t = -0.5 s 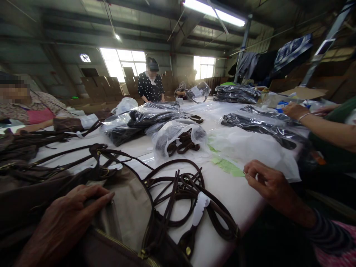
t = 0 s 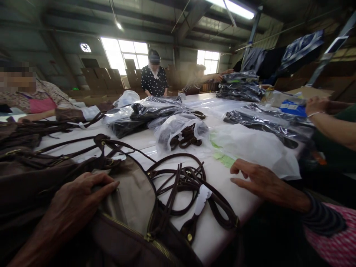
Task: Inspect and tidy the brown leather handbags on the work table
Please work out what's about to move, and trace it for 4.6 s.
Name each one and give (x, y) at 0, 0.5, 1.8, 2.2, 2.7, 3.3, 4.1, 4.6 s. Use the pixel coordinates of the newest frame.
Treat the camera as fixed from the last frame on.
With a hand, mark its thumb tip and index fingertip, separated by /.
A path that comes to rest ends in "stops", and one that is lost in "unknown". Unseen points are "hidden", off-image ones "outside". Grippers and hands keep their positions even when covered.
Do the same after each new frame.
brown leather handbag with beige lining: (128, 230) (124, 243) (125, 255) (126, 247) (126, 244) stops
coiled brown strap with white wrap: (211, 198) (211, 198) (221, 189) (224, 182) (224, 183) (229, 185) stops
right hand: (233, 179)/(234, 177) (211, 171)/(215, 175) (204, 169)/(208, 175) (222, 160)/(224, 166) (210, 164)/(211, 168) (218, 166)/(221, 169) (223, 150)/(225, 156) (218, 152)/(218, 158)

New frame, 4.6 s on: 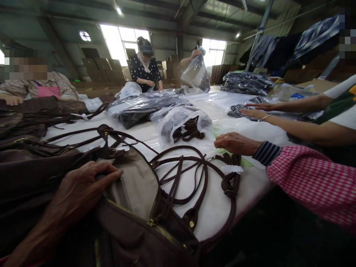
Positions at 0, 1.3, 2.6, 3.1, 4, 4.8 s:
brown leather handbag with beige lining: (131, 226) (131, 226) (134, 248) (135, 248) (137, 250) (133, 264)
coiled brown strap with white wrap: (231, 176) (233, 178) (168, 209) (170, 209) (171, 202) (173, 204)
left hand: (121, 172)/(117, 176) (114, 170)/(114, 176) (114, 177)/(117, 183) (115, 175)/(118, 181) (116, 185)/(125, 185) (116, 187)/(117, 186)
right hand: (221, 146)/(221, 151) (217, 154)/(221, 158) (135, 186)/(144, 188) (133, 186)/(142, 189) (134, 185)/(140, 188) (127, 187)/(119, 183)

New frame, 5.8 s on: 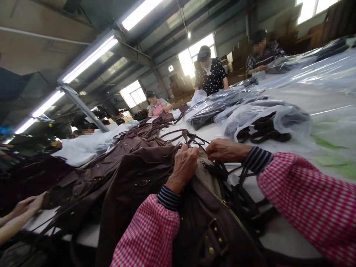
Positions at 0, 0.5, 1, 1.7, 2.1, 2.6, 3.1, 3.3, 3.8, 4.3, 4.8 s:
coiled brown strap with white wrap: (234, 185) (229, 185) (230, 187) (229, 186) (230, 185) (230, 186) (229, 188) (230, 189) (232, 190) (228, 191) (235, 188)
left hand: (196, 154)/(198, 157) (195, 154)/(193, 156) (194, 156)/(192, 153) (190, 154)/(190, 154) (197, 158)/(198, 162) (192, 154)/(193, 158) (195, 158)/(196, 161) (195, 157)/(196, 161) (196, 159)/(197, 162) (195, 158)/(196, 162) (191, 158)/(195, 154)
right hand: (212, 157)/(213, 161) (193, 152)/(198, 154) (192, 156)/(196, 161) (195, 155)/(199, 158) (195, 157)/(198, 158) (195, 154)/(198, 157) (194, 156)/(197, 160) (194, 156)/(197, 160) (194, 157)/(199, 160) (191, 156)/(197, 159) (206, 149)/(208, 150)

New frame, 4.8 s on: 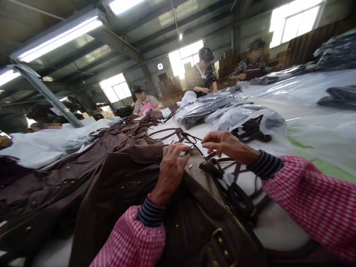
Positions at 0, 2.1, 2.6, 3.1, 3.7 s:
brown leather handbag with beige lining: (197, 215) (191, 200) (186, 185) (189, 197) (187, 212)
left hand: (188, 156)/(191, 152) (203, 173)/(203, 164) (177, 132)/(173, 131) (175, 139)/(171, 139) (172, 132)/(167, 128)
right hand: (203, 147)/(204, 148) (201, 140)/(200, 143) (181, 139)/(177, 138) (199, 148)/(197, 151) (226, 172)/(220, 168)

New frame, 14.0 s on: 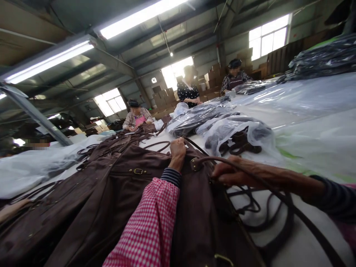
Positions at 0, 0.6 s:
brown leather handbag with beige lining: (200, 215) (205, 232)
left hand: (182, 138)/(184, 146) (250, 170)/(247, 169)
right hand: (223, 183)/(219, 186) (240, 245)/(241, 245)

